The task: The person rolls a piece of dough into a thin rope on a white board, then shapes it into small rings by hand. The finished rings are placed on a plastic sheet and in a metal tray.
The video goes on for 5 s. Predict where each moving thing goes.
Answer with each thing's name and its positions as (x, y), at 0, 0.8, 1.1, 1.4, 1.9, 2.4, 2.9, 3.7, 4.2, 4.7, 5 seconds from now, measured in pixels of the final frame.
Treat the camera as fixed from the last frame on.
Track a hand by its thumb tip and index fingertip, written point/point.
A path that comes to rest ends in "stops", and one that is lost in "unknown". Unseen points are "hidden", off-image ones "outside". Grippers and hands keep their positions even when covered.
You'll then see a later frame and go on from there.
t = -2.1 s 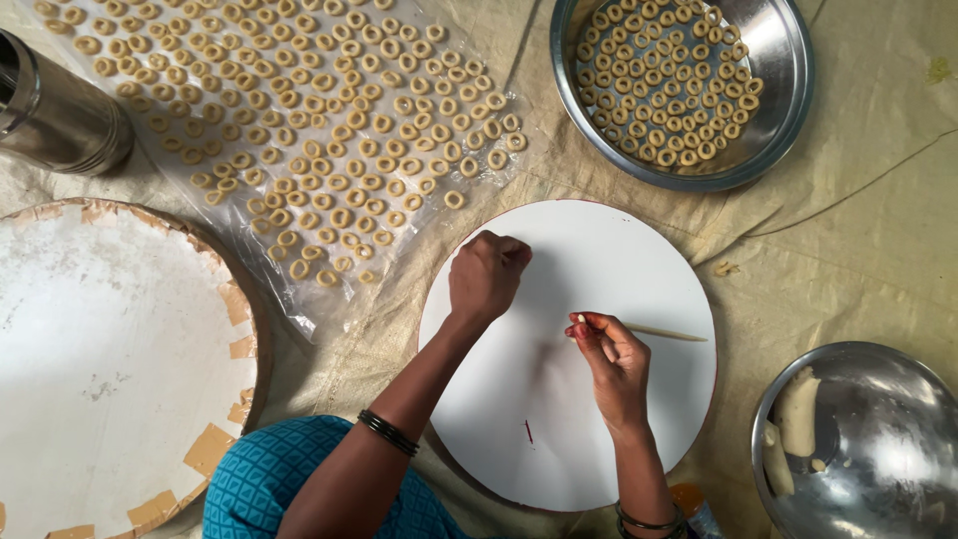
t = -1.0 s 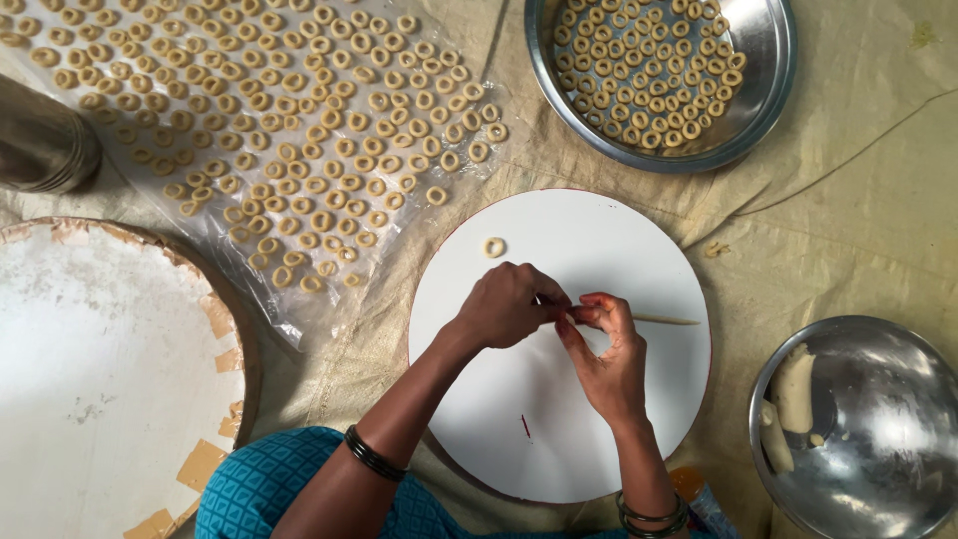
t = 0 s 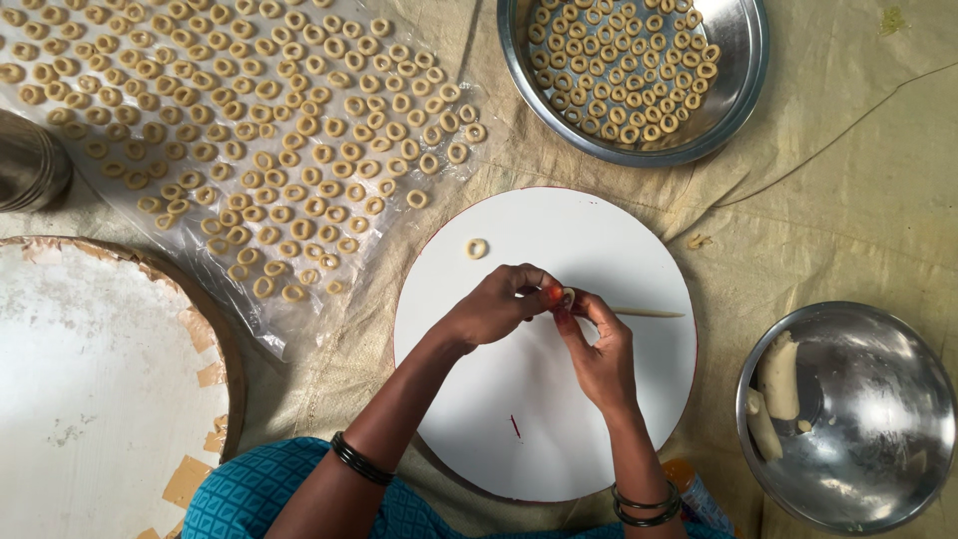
small dough ring: hidden (573, 283) (578, 288) (575, 294) (565, 303) (539, 245) (536, 244) (527, 244) (525, 236) (526, 229) (516, 229)
left hand: (558, 296)/(560, 304) (562, 294)/(571, 284) (565, 305)/(578, 288) (559, 305)/(572, 295) (543, 310)/(553, 302) (527, 255)/(542, 246) (527, 245)/(538, 255) (506, 222)/(531, 246) (516, 236)/(533, 240) (497, 218)/(519, 235) (506, 226)/(520, 240)
right hand: (557, 310)/(559, 295) (562, 314)/(559, 306) (569, 316)/(558, 312) (569, 317)/(558, 312) (560, 322)/(553, 317) (571, 311)/(562, 302) stops

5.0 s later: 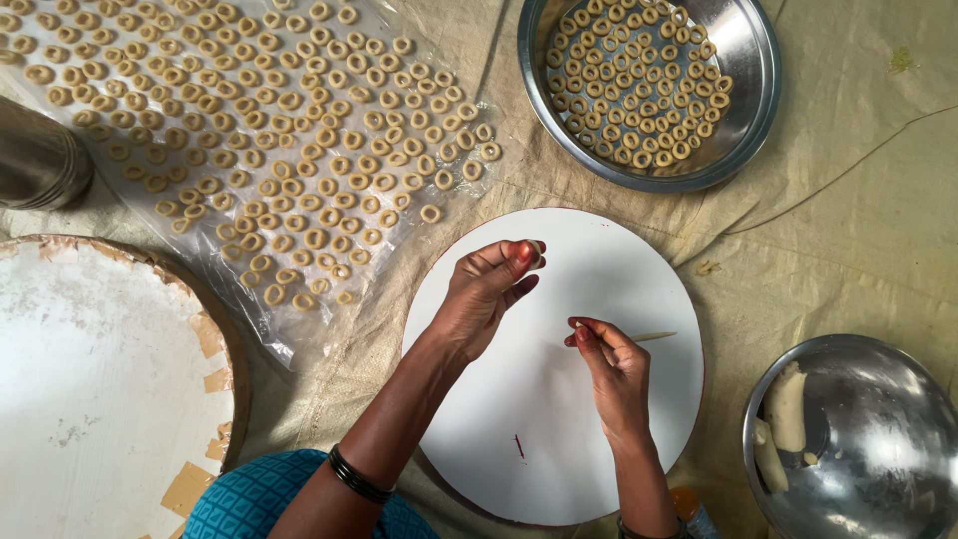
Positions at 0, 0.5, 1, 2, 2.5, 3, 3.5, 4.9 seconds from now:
thin dough rope: (633, 338) (632, 339) (631, 341) (631, 334) (621, 328) (614, 324) (592, 330) (599, 326)
small dough ring: (533, 250) (501, 236) (499, 239) (514, 239) stops
left hand: (523, 247)/(536, 261) (487, 248)/(497, 238) (480, 245)/(495, 236) (577, 321)/(578, 307) (578, 335)/(577, 336) (580, 312)/(599, 305) (589, 316)/(600, 306) (576, 323)/(578, 305)
right hand: (580, 330)/(570, 323) (581, 329)/(572, 320) (572, 333)/(563, 324) (583, 331)/(588, 317) (599, 327)/(601, 315) (597, 326)/(597, 313) (584, 339)/(580, 329) (602, 332)/(592, 326)

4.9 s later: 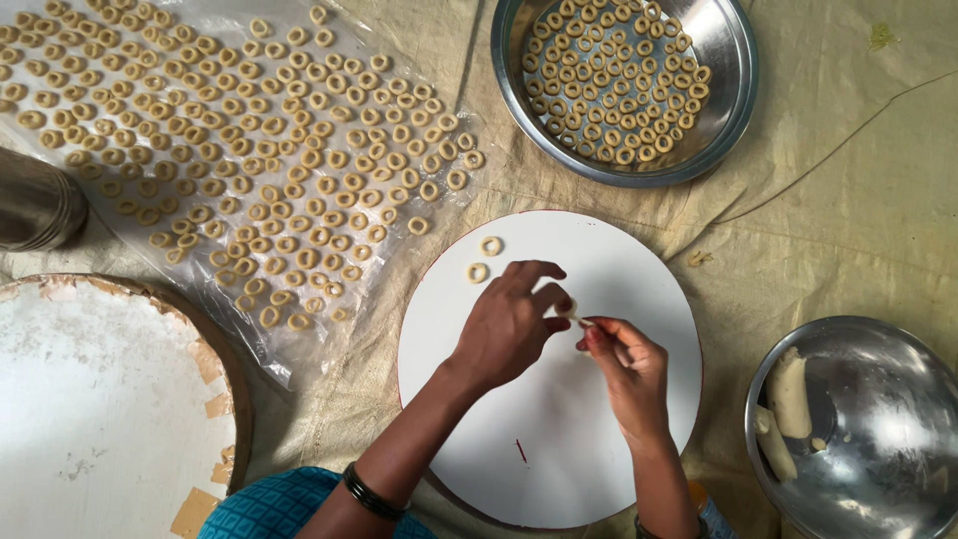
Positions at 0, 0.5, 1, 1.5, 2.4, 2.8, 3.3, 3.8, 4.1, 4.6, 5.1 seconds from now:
thin dough rope: (585, 325) (587, 345) (585, 346) (582, 348) (581, 351) (580, 352) (579, 352) (568, 332) stops
small dough ring: (566, 307) (552, 266) (556, 278) (550, 265) (544, 285) (542, 264) (542, 266) (551, 262) (571, 298) (585, 324) (581, 324)
left hand: (561, 324)/(561, 306) (538, 272)/(555, 272) (542, 275)/(559, 288) (552, 287)/(553, 278) (511, 257)/(553, 269) (547, 287)/(550, 273) (549, 285)/(551, 274) (537, 268)/(555, 265) (561, 290)/(572, 299) (575, 311)/(577, 314) (574, 317)/(575, 315)
right hand: (589, 331)/(580, 325) (594, 327)/(585, 322) (590, 328)/(580, 321) (588, 328)/(579, 323) (587, 328)/(577, 323) (585, 329)/(576, 322) (585, 330)/(576, 325) (561, 336)/(568, 310) (595, 323)/(582, 303) (596, 335)/(590, 325) (592, 334)/(595, 316)

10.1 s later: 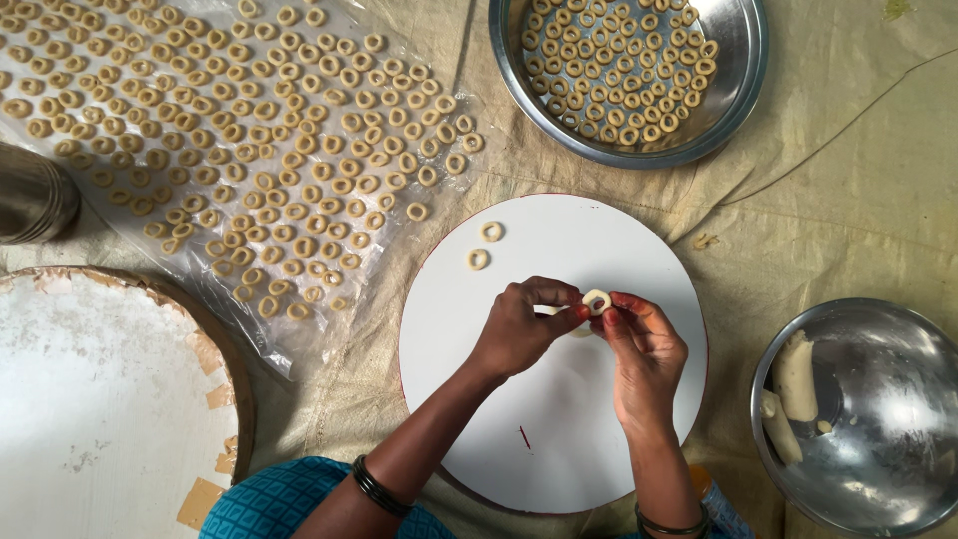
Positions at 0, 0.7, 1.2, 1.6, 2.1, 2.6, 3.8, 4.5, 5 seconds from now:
thin dough rope: (572, 329) (572, 329) (572, 329) (556, 323) (581, 317) (603, 303) (589, 315) (591, 343) (600, 345)
small dough ring: (596, 301) (591, 310) (507, 256) (519, 236) (526, 231) stops
left hand: (583, 312)/(581, 304) (581, 315)/(581, 304) (508, 254)/(509, 244) (504, 254)/(513, 222) (561, 308)/(568, 305) (566, 311)/(566, 310) (581, 303)/(590, 298) (577, 316)/(588, 305) (565, 310)/(573, 299)
right hand: (611, 314)/(611, 300) (599, 316)/(600, 300) (597, 315)/(595, 302) (560, 333)/(570, 313) (591, 321)/(589, 311) (629, 308)/(620, 299) (583, 325)/(578, 315) (587, 327)/(574, 322) (605, 323)/(590, 319)

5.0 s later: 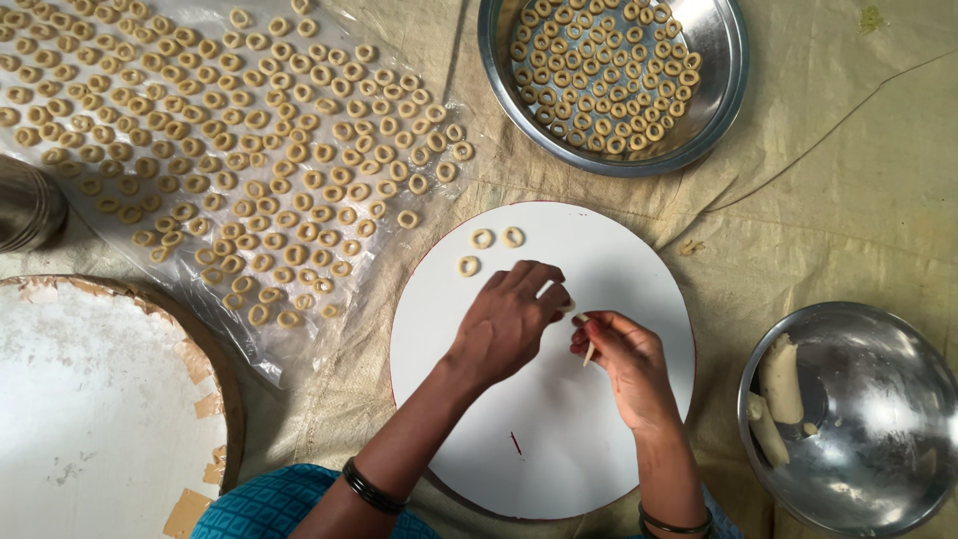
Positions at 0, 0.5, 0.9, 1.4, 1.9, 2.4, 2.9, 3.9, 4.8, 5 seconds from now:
thin dough rope: (588, 347) (559, 336) (549, 342) stops
small dough ring: (564, 304) (559, 271) (562, 264) (553, 267) (551, 265) (557, 255) (551, 255) (545, 254) (572, 307) (580, 308)
left hand: (554, 313)/(562, 302) (559, 284)/(563, 280) (550, 283)/(562, 274) (549, 284)/(557, 273) (543, 272)/(554, 268) (540, 273)/(553, 258) (537, 269)/(546, 263) (542, 283)/(547, 263) (565, 320)/(573, 311) (562, 324)/(566, 305)
right hand: (593, 326)/(579, 323) (553, 338)/(554, 324) (552, 335)/(554, 318) (555, 334)/(554, 322) (555, 334)/(553, 322) (556, 334)/(553, 321) (555, 334)/(553, 323) (557, 334)/(554, 323) (586, 320)/(578, 301) (593, 316)/(586, 303)

